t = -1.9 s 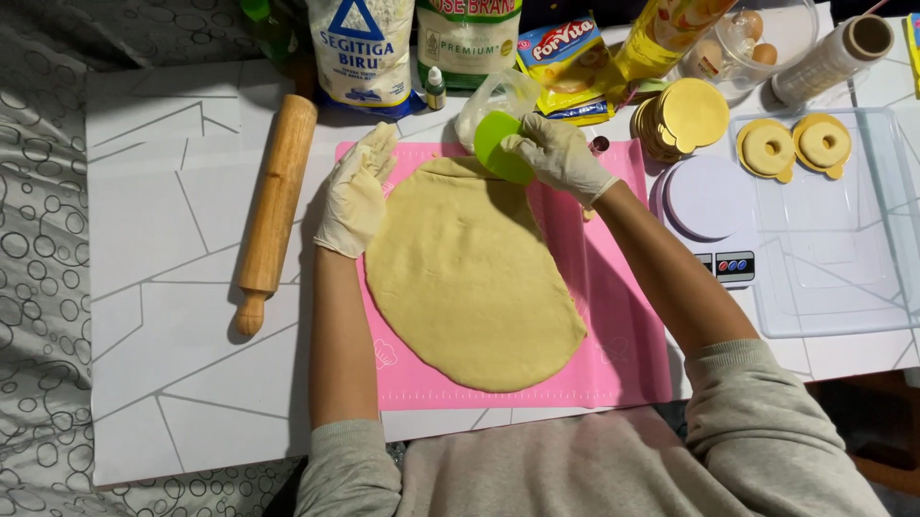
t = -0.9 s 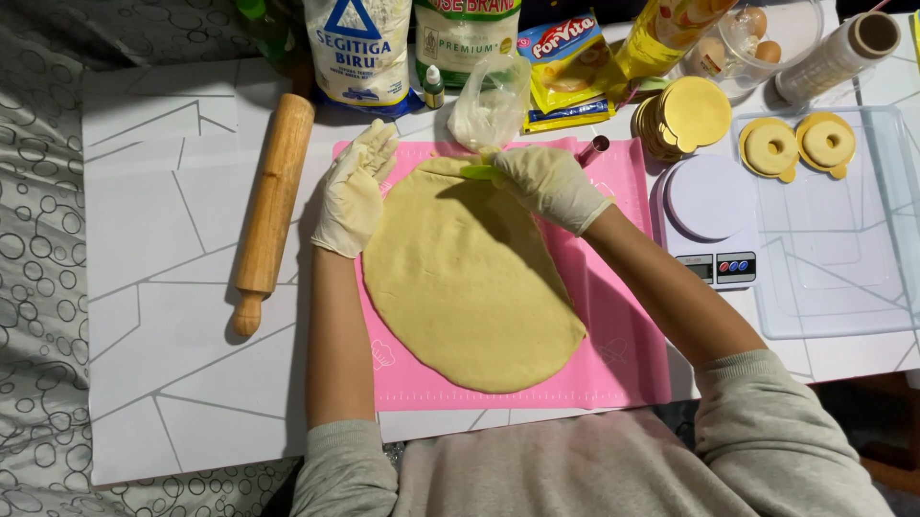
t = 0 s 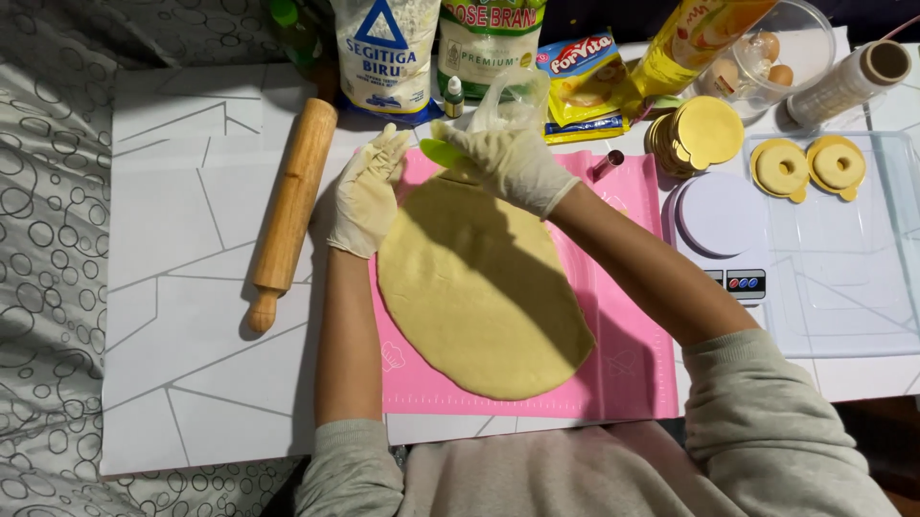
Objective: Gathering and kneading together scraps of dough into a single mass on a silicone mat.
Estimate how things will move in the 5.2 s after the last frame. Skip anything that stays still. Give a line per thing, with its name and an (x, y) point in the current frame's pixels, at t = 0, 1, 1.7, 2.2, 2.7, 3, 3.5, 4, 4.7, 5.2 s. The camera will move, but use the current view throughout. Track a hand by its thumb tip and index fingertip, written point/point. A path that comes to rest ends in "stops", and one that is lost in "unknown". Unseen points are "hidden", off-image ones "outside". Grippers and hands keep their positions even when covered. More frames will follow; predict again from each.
green plastic dough scraper: (443, 152) (437, 168) (446, 161) (442, 168) (473, 175) (517, 179) (451, 177) (423, 149) (634, 279) (648, 284)
strip of dough: (460, 174) (460, 174) (460, 174) (460, 174) (460, 174) (460, 174) hidden hidden (499, 177) (510, 180)
left hand: (365, 150)/(390, 128) (363, 147)/(385, 127) (365, 148)/(388, 127) (362, 149)/(384, 128) (364, 151)/(385, 129) (366, 151)/(387, 129) (367, 151)/(389, 130) (367, 152)/(386, 134) (461, 170)/(453, 170) (484, 157)/(477, 161)
right hand: (443, 175)/(430, 119) (448, 182)/(433, 151) (458, 162)/(469, 164) (451, 183)/(459, 159) (502, 188)/(510, 180) (530, 192)/(555, 189) (470, 178)/(481, 173) (438, 160)/(436, 150) (612, 272)/(619, 269) (637, 270)/(637, 268)

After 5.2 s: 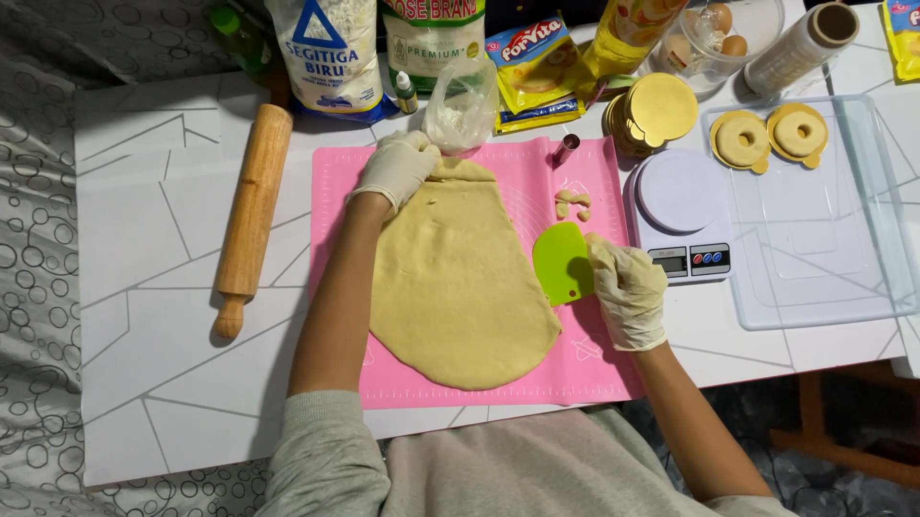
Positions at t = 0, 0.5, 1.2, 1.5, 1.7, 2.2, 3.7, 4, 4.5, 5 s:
strip of dough: (460, 169) (466, 169) (453, 161) (462, 172) (467, 191) (486, 200) (681, 182) (681, 182) (679, 183) (677, 170)
left hand: (438, 149)/(434, 153) (471, 167)/(467, 155) (417, 142)/(440, 137) (435, 146)/(460, 149) (450, 163)/(469, 173) (444, 218)/(487, 178) (456, 176)/(482, 173) (452, 179)/(461, 203) (448, 169)/(430, 204) (470, 172)/(475, 180)
right hand: (596, 252)/(598, 250) (644, 258)/(641, 251) (692, 273)/(710, 234) (680, 268)/(691, 243) (644, 256)/(647, 244) (517, 212)/(554, 233) (819, 148)/(795, 170) (793, 152)/(773, 171) (723, 162)/(729, 208) (694, 141)/(701, 147)

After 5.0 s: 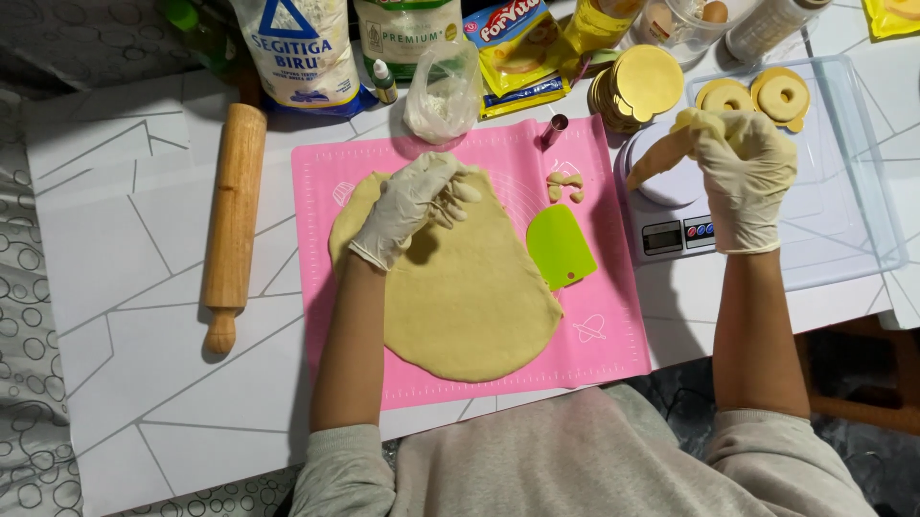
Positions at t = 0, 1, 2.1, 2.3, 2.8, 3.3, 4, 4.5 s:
green plastic dough scraper: (559, 247) (554, 242) (508, 178) (538, 228) (559, 236) stops
strip of dough: (670, 146) (512, 183) (476, 173) (477, 167) (551, 215) (677, 152) (679, 163) (679, 163)
left hand: (463, 163)/(467, 170) (515, 173)/(517, 170) (475, 167)/(477, 162) (481, 147)/(481, 140) (545, 190)/(554, 181) (478, 161)/(504, 162) (429, 145)/(406, 186) (411, 136)/(441, 145)
right hand: (688, 116)/(694, 122) (560, 247)/(595, 256) (516, 204)/(507, 158) (543, 229)/(552, 193) (564, 221)/(573, 217) (706, 131)/(727, 179) (823, 150)/(776, 168) (779, 149)/(753, 149)

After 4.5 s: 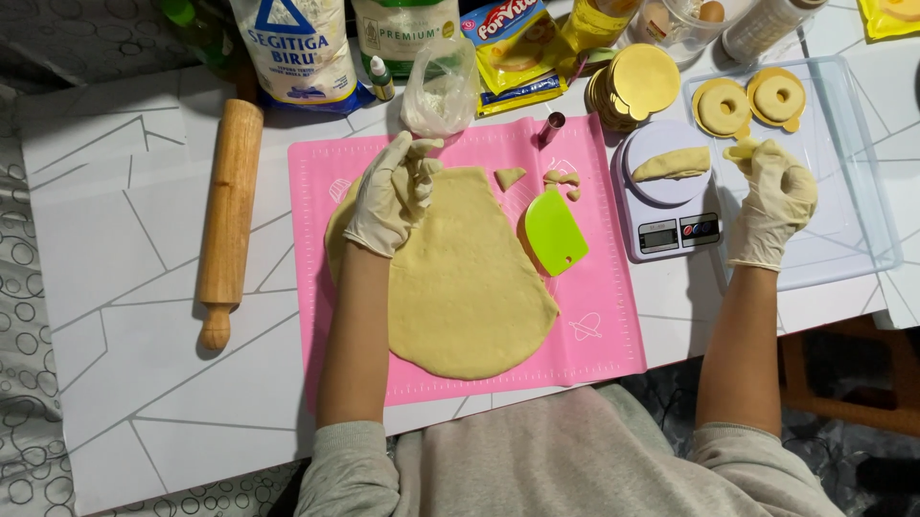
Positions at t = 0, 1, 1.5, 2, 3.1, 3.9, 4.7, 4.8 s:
strip of dough: (671, 164) (653, 161) (660, 162) (540, 189) (371, 124) (374, 122) stops
left hand: (404, 135)/(434, 144) (447, 149)/(472, 154) (440, 147)/(471, 153) (488, 157)/(533, 174) (333, 123)/(364, 101) (338, 122)/(360, 101) stops
right hand: (770, 150)/(745, 149) (642, 163)/(655, 157) (650, 175)/(636, 166) (518, 201)/(518, 172) (439, 113)/(444, 105) (440, 100)/(450, 108) (462, 81)/(460, 75) (458, 89)/(463, 74)

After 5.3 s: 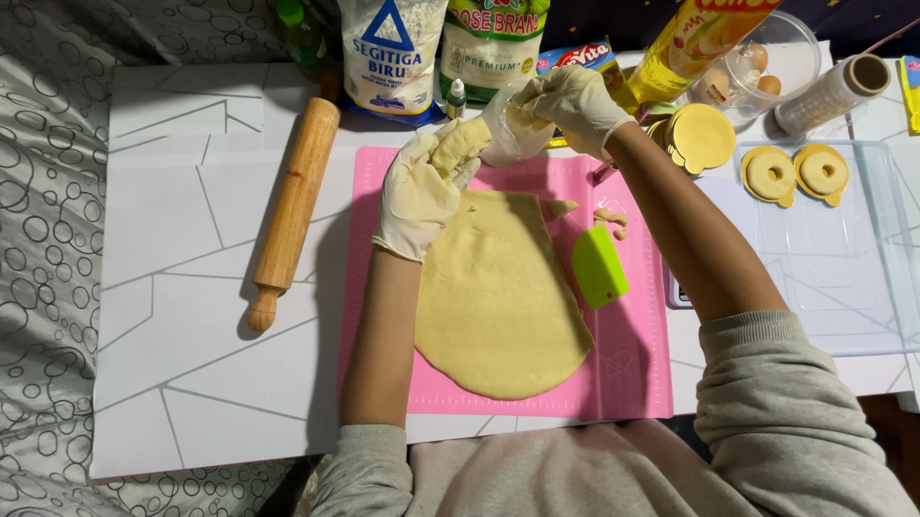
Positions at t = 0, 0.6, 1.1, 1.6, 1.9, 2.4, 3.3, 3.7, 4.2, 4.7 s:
strip of dough: (461, 145) (477, 153) (475, 155) (481, 151) (476, 151) (467, 153) (480, 156) (492, 165) (505, 168) (505, 171)
left hand: (429, 138)/(454, 121) (450, 144)/(478, 127) (454, 140)/(492, 121) (454, 139)/(490, 121) (454, 143)/(483, 124) (453, 134)/(483, 127) (463, 141)/(471, 147) (469, 173)/(479, 160) (483, 176)/(484, 163) (493, 163)/(491, 180)
right hand: (538, 113)/(517, 107) (512, 105)/(527, 109) (489, 140)/(480, 134) (498, 129)/(496, 121) (481, 141)/(485, 141) (496, 182)/(487, 154) (480, 169)/(483, 129) (505, 181)/(512, 158) (496, 164)/(498, 142) (513, 156)/(523, 151)

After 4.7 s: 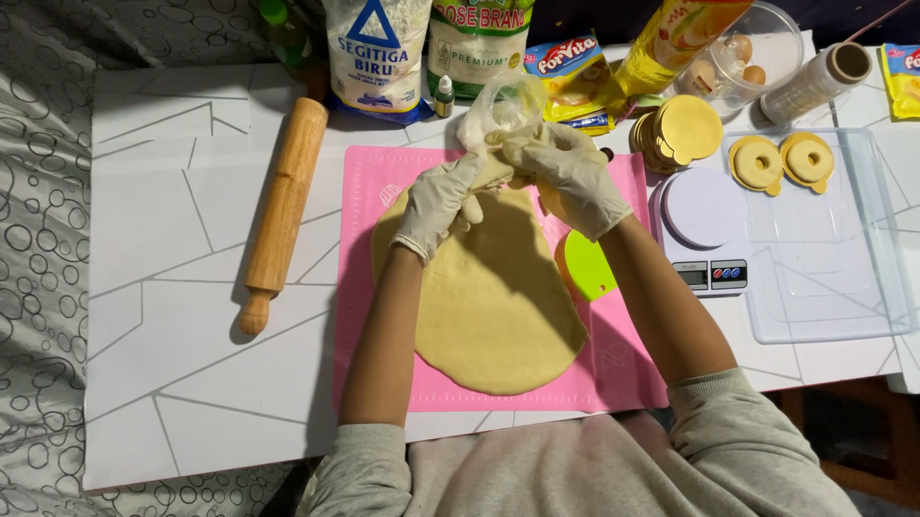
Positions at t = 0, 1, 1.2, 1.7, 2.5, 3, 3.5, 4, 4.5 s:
strip of dough: (493, 167) (491, 138) (468, 158) (432, 160) (444, 159) (451, 159) (449, 160) (436, 157) (434, 158)
left hand: (481, 159)/(480, 176) (459, 144)/(455, 133) (458, 131)/(477, 125) (403, 143)/(430, 130) (413, 131)/(454, 119) (423, 133)/(455, 131) (431, 130)/(477, 128) (412, 136)/(443, 114) (411, 137)/(442, 115)
right hand: (500, 151)/(510, 145) (498, 161)/(501, 130) (482, 198)/(475, 179) (526, 100)/(522, 119) (497, 107)/(491, 101) (464, 236)/(452, 190) (453, 237)/(435, 181) (515, 95)/(525, 125) (476, 128)/(497, 141)

